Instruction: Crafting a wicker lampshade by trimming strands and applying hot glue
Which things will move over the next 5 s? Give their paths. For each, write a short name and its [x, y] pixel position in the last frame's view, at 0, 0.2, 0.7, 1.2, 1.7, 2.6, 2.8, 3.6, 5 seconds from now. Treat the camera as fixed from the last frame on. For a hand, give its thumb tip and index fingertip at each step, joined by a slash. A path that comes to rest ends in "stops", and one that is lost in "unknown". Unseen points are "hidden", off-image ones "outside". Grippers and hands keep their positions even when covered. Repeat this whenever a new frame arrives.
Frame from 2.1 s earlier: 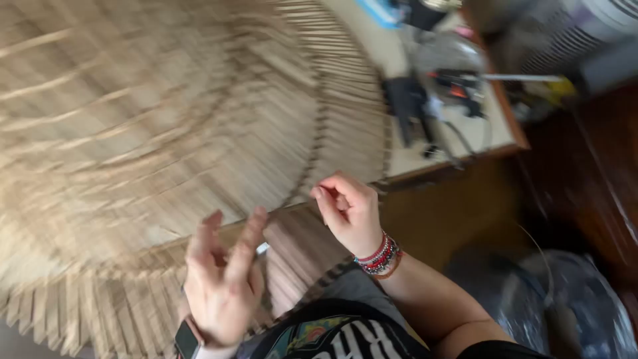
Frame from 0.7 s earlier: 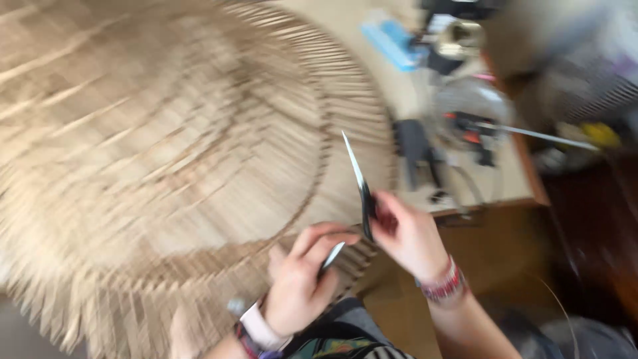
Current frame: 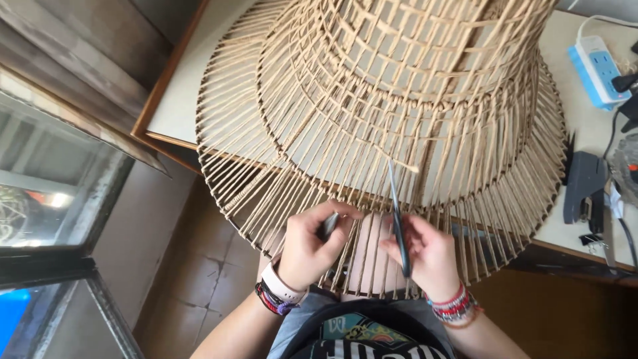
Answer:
black-handled scissors: [397, 214] [397, 206] [398, 205] [395, 197] [394, 196] [397, 173] [396, 165] [401, 166] [600, 188]
yellow and black pliers: [328, 225] [331, 230] [334, 228] [336, 225] [336, 224] [369, 163] [369, 159] [367, 157] [538, 222]
left hand: [343, 225]/[362, 218] [350, 229]/[362, 226] [353, 227]/[363, 223] [353, 224]/[364, 220] [355, 222]/[365, 218] [385, 152]/[387, 150] [383, 152]/[385, 151] [384, 150]/[385, 150] [552, 219]/[558, 213]
right hand: [381, 247]/[390, 223] [380, 234]/[387, 215] [380, 229]/[387, 216] [377, 221]/[385, 209] [376, 218]/[381, 210] [376, 201]/[404, 184] [376, 196]/[405, 180] [375, 194]/[403, 178] [574, 211]/[577, 205]

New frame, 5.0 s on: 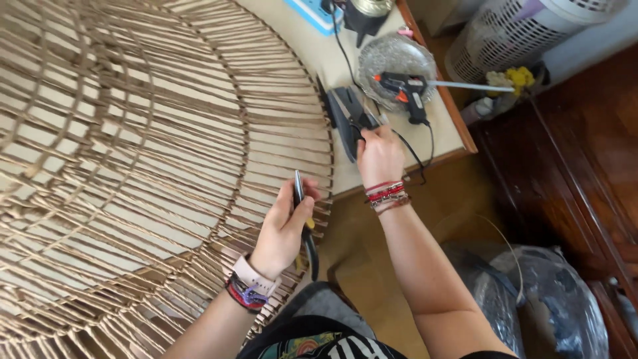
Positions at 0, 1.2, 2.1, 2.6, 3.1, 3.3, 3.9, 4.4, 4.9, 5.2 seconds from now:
black-handled scissors: [355, 122] [342, 132] stops
yellow and black pliers: [302, 206] [163, 268] [170, 266] [169, 263] [159, 271] [151, 276] [214, 243] [224, 224] [228, 254] [294, 232]
left hand: [309, 198]/[315, 185] [90, 316]/[23, 289] [84, 306]/[27, 277] [113, 287]/[55, 266] [111, 287]/[62, 263] unknown
right hand: [363, 144]/[362, 137] [200, 296]/[185, 265] [192, 299]/[182, 277] [191, 294]/[184, 264] [179, 303]/[174, 296] [169, 304]/[162, 298] [226, 276]/[215, 252] [247, 244]/[230, 214] [243, 274]/[225, 240] [293, 258]/[295, 234]

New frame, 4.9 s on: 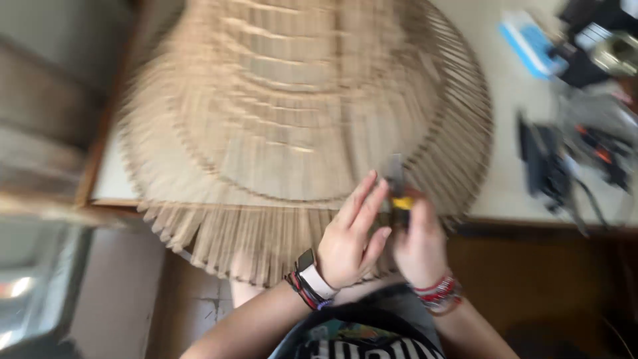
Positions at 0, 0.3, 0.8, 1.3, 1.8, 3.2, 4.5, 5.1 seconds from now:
black-handled scissors: [551, 172] [551, 172] [537, 160] [524, 159] [378, 203] [331, 163] [514, 158] [514, 158]
yellow and black pliers: [401, 199] [458, 205] [486, 188] [508, 172] stops
long loose wicker strand: hidden outside outside outside outside outside outside [625, 352]
left hand: [387, 228]/[389, 184] [460, 212]/[458, 180] [485, 202]/[492, 160] [513, 197]/[525, 156] [305, 171]/[305, 160] [304, 145]/[300, 149] [509, 191]/[519, 167] outside
right hand: [400, 223]/[405, 187] [443, 230]/[456, 208] [540, 187]/[551, 167] [527, 190]/[541, 165] [364, 238]/[382, 207] [312, 182]/[333, 157] [580, 266]/[591, 246] outside

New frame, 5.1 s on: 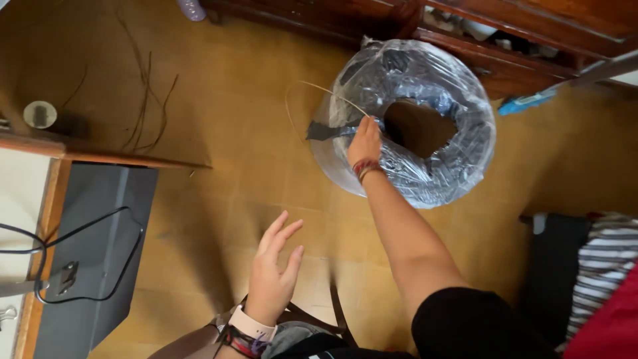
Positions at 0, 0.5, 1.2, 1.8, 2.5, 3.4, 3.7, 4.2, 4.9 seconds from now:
long loose wicker strand: [324, 90] [293, 136] [270, 208] [235, 316] [229, 292] [200, 305] outside outside outside
left hand: [300, 248]/[301, 225] [277, 242]/[273, 215] [230, 323]/[215, 293] [225, 326]/[226, 327] [167, 339]/[175, 342] [178, 329]/[182, 317] [212, 353]/[167, 332] outside outside
right hand: [362, 138]/[367, 116] [312, 173]/[313, 180] [223, 313]/[229, 307] [248, 313]/[267, 297] [320, 239]/[346, 221] [246, 302]/[265, 288] outside outside outside

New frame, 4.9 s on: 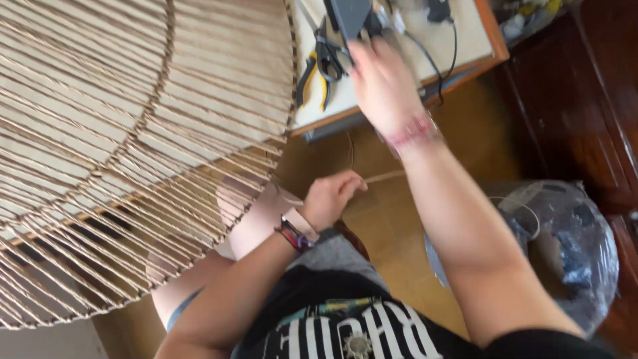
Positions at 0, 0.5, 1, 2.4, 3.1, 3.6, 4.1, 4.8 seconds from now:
black-handled scissors: [323, 45] [371, 86] [542, 210] [464, 220] [352, 87] hidden hidden [348, 70]
yellow and black pliers: [314, 64] [314, 64] [314, 64] [314, 64] [314, 64] [324, 55] [331, 12] [184, 244]
long loose wicker strand: [377, 178] [370, 169] [442, 213] [353, 220] [325, 164] [268, 228] [202, 249] [73, 291]
left hand: [359, 181]/[363, 189] [349, 174]/[360, 182] [433, 215]/[435, 213] [427, 210]/[426, 209] [318, 178]/[334, 178] [248, 239]/[265, 240] [84, 334]/[99, 324] [66, 313]/[94, 292]
right hand: [357, 67]/[352, 46] [372, 117]/[371, 90] [497, 202]/[519, 203] [443, 235]/[445, 234] [355, 113]/[361, 110] [302, 85]/[331, 66] [332, 43]/[356, 37] [240, 238]/[188, 218]

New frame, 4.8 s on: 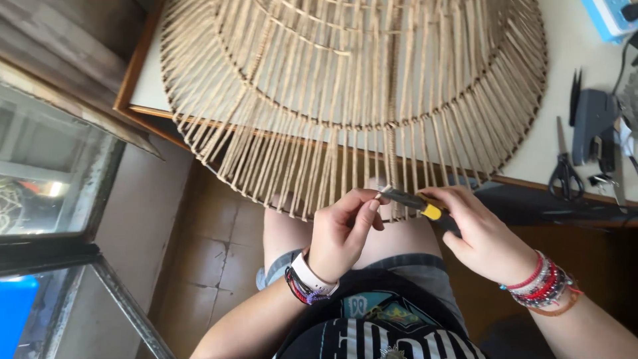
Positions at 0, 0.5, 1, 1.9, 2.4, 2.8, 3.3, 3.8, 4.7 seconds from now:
yellow and black pliers: [427, 208] [459, 212] [498, 208] [554, 160] [547, 143] stops
black hot glue gun: outside outside outside outside outside outside outside outside [580, 204]
long loose wicker strand: [382, 192] [422, 199] [467, 194] [533, 170] [533, 183] [543, 184] [555, 190] [540, 197] [489, 165]
left hand: [375, 203]/[385, 201] [430, 210]/[435, 216] [470, 208]/[473, 211] [522, 177]/[539, 170] [529, 189]/[533, 184] [541, 188]/[539, 194] [550, 194]/[549, 199] [534, 208]/[524, 201] [483, 176]/[482, 179]
right hand: [449, 231]/[425, 193] [472, 216]/[462, 200] [507, 219]/[498, 198] [524, 175]/[533, 185] outside outside outside [637, 242]/[616, 230] [580, 221]/[584, 208]

